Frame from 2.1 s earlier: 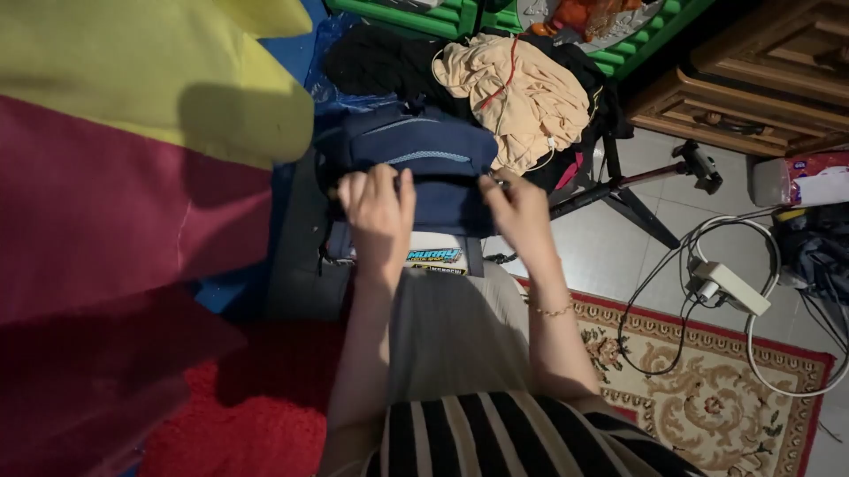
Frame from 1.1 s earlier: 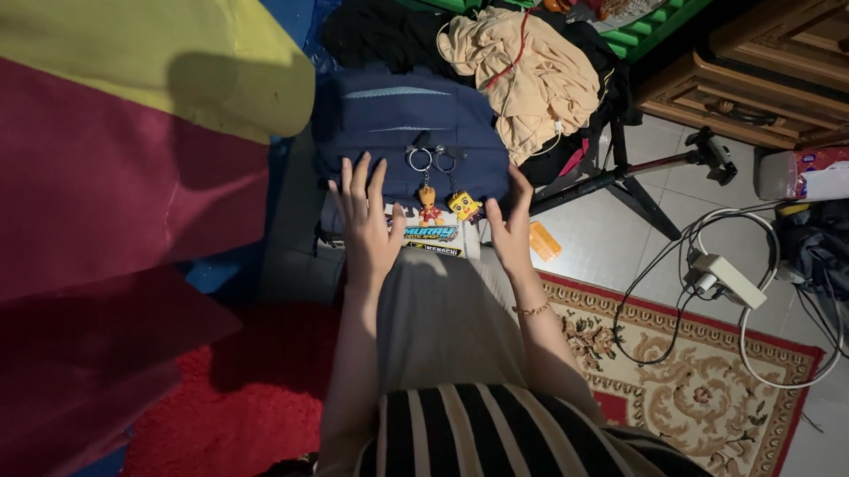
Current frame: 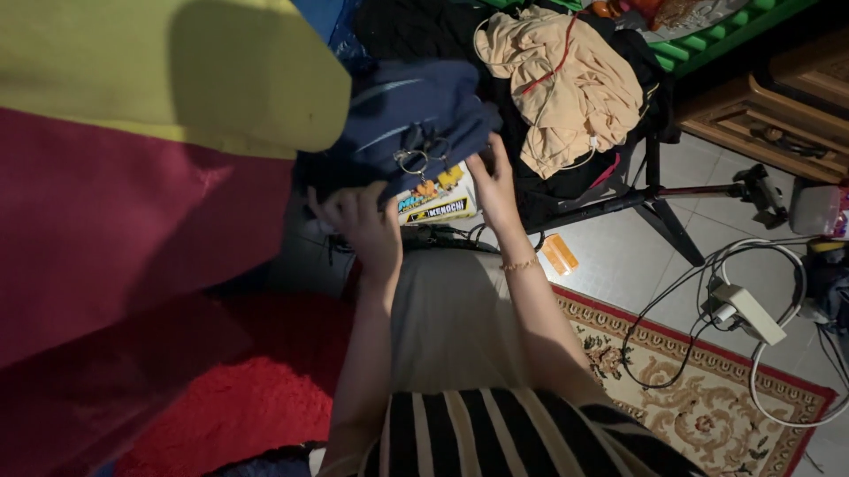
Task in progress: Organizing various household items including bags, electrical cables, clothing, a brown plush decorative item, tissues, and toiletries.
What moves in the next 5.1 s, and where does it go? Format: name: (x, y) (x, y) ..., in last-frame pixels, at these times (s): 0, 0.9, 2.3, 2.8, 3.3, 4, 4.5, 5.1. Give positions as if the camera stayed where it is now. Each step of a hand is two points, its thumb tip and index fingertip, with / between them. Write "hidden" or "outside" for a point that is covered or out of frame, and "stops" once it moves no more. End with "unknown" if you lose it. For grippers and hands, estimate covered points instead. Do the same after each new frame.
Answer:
navy backpack with stickers: (395, 148) (374, 137) (357, 116) stops
thin white charging cable: (478, 33) (478, 33) (556, 87) (521, 98) (501, 214) (486, 307) (515, 326) (508, 332)
left hand: (396, 193)/(382, 186) (462, 190)/(454, 145) (488, 149)/(493, 116) (498, 170)/(507, 140) (489, 230)/(511, 216) (452, 254)/(464, 250) (489, 313)/(486, 305) (505, 345)/(493, 335)
right hand: (468, 155)/(475, 134) (471, 129)/(458, 119) (535, 96)/(553, 93) (520, 136)/(511, 145) (494, 233)/(485, 247) (505, 354)/(526, 382) (647, 308)/(618, 339) (503, 306)/(493, 330)

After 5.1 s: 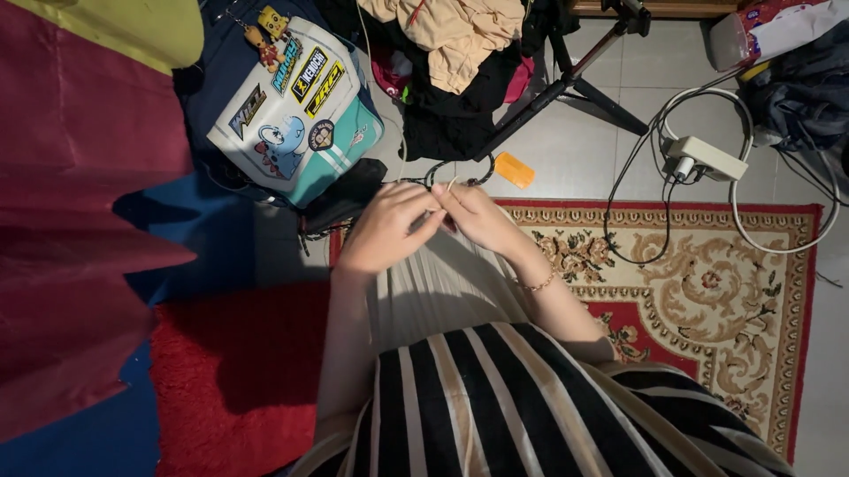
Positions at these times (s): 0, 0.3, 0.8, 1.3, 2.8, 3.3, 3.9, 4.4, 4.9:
thin white charging cable: (435, 196) (430, 213) (472, 190) (451, 214) (464, 172) (436, 202) (503, 155) (438, 215) (454, 210)
left hand: (443, 215)/(432, 213) (424, 186)/(411, 188) (454, 215)/(455, 218) (435, 197)/(426, 200) (435, 201)/(436, 212) (420, 193)/(417, 191) (441, 212)/(441, 216) (427, 204)/(421, 199) (443, 215)/(447, 206)
right hand: (436, 188)/(441, 220) (453, 213)/(471, 246) (496, 148)/(479, 158) (450, 197)/(465, 236) (507, 142)/(489, 161) (446, 181)/(442, 227) (490, 156)/(473, 169) (436, 217)/(443, 253) (476, 194)/(481, 232)

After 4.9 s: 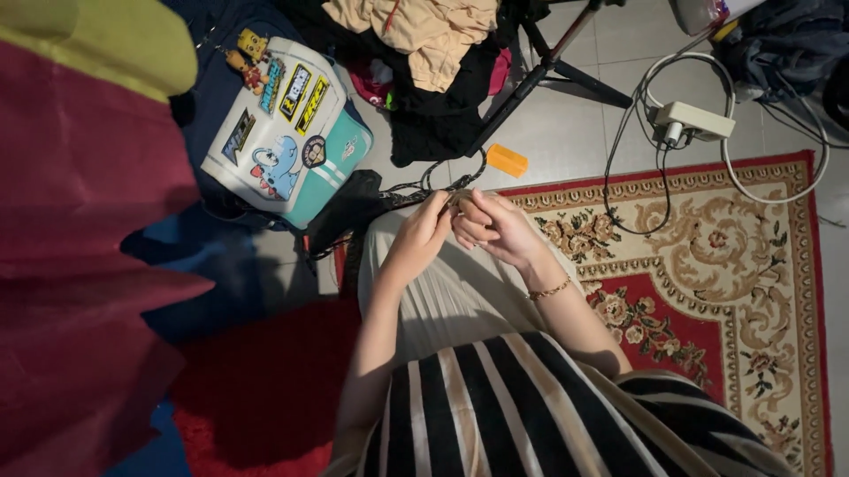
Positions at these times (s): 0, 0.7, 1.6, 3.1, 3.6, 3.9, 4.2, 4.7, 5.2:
thin white charging cable: (459, 204) (523, 193) (668, 146) (633, 151) (639, 145) (642, 138) (638, 132) stops
left hand: (449, 211)/(451, 202) (509, 197)/(510, 183) (656, 136)/(662, 133) (637, 139)/(632, 128) (637, 140)/(634, 123) (638, 141)/(637, 117) (625, 134)/(628, 118) (504, 155)/(499, 148) (495, 162)/(491, 161)
right hand: (480, 184)/(491, 221) (544, 171)/(524, 204) (677, 125)/(665, 135) (639, 157)/(643, 161) (649, 150)/(655, 152) (647, 149)/(656, 148) (640, 140)/(639, 138) (528, 146)/(533, 138) (505, 162)/(518, 141)

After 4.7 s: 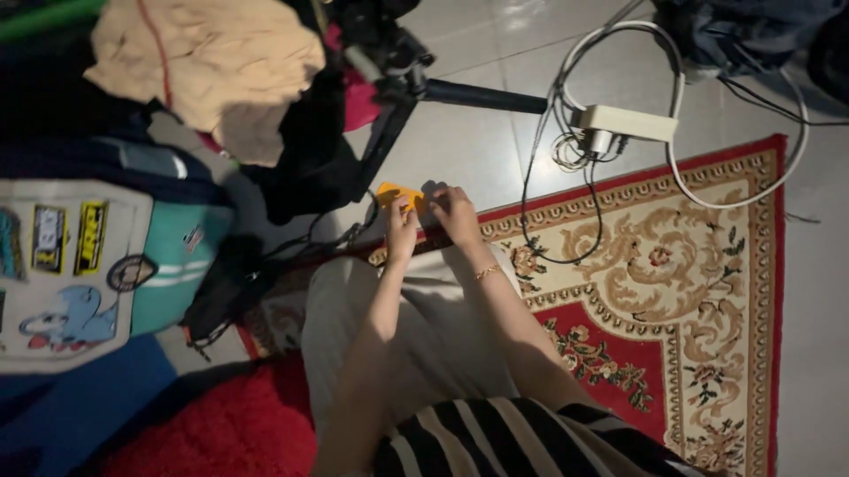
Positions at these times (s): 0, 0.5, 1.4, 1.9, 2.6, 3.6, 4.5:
orange comb: (398, 196) (407, 196) (391, 262) (360, 427) (392, 389) hidden hidden
left hand: (413, 207)/(407, 195) (407, 208)/(404, 205) (382, 269)/(386, 249) (353, 427)/(361, 406) (386, 399)/(392, 382) unknown
right hand: (432, 204)/(438, 192) (417, 211)/(429, 184) (393, 283)/(396, 273) (373, 444)/(374, 424) (412, 394)/(411, 385) unknown

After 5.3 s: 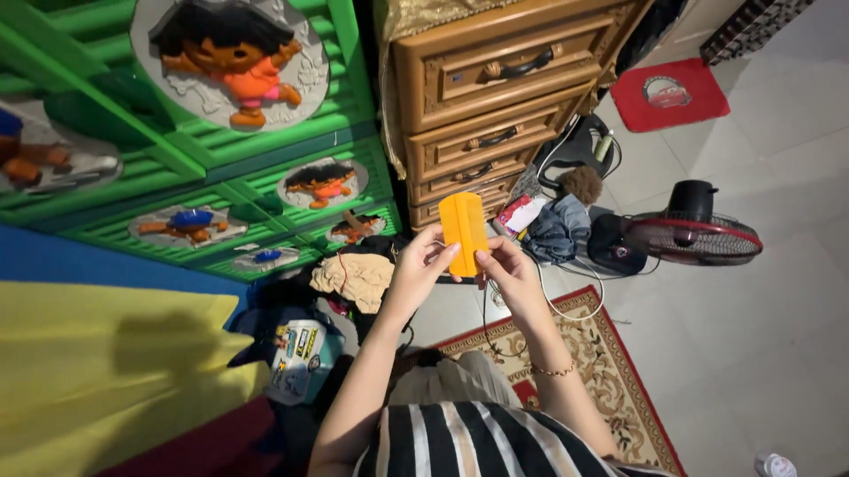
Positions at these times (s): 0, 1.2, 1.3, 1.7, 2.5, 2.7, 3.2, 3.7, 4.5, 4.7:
orange comb: (464, 235) (491, 8) (489, 7) (481, 3) outside outside outside hidden hidden hidden
left hand: (457, 245)/(461, 232) (495, 7)/outside (492, 4)/outside (487, 1)/outside (492, 14)/outside (495, 35)/(484, 6) (486, 120)/(486, 104) (487, 205)/(489, 195) (569, 202)/(570, 197) (595, 204)/(595, 201)
right hand: (482, 254)/(477, 253) (517, 1)/outside (513, 2)/outside (506, 16)/outside outside (523, 20)/outside (510, 118)/(511, 102) (509, 205)/(509, 197) (601, 204)/(596, 202) (629, 199)/(625, 199)

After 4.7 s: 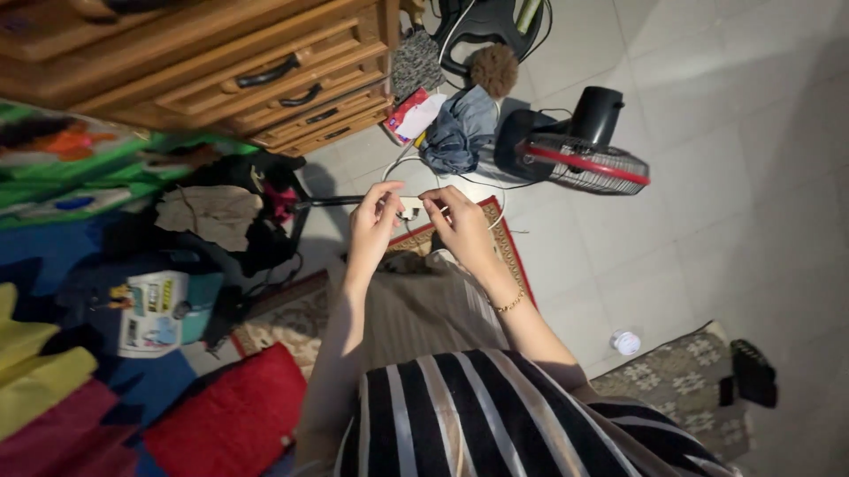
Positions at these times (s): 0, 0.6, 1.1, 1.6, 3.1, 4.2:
red tissue pack: (414, 115) (414, 115) (414, 115) (410, 119) (414, 127) (460, 167)
left hand: (398, 196)/(403, 186) (427, 193)/(432, 190) (406, 164)/(406, 160) (395, 141)/(389, 137) (403, 142)/(391, 132) (419, 204)/(383, 173)
right hand: (425, 203)/(426, 198) (465, 181)/(464, 177) (436, 146)/(435, 144) (424, 116)/(435, 99) (428, 129)/(441, 119) (501, 174)/(518, 153)

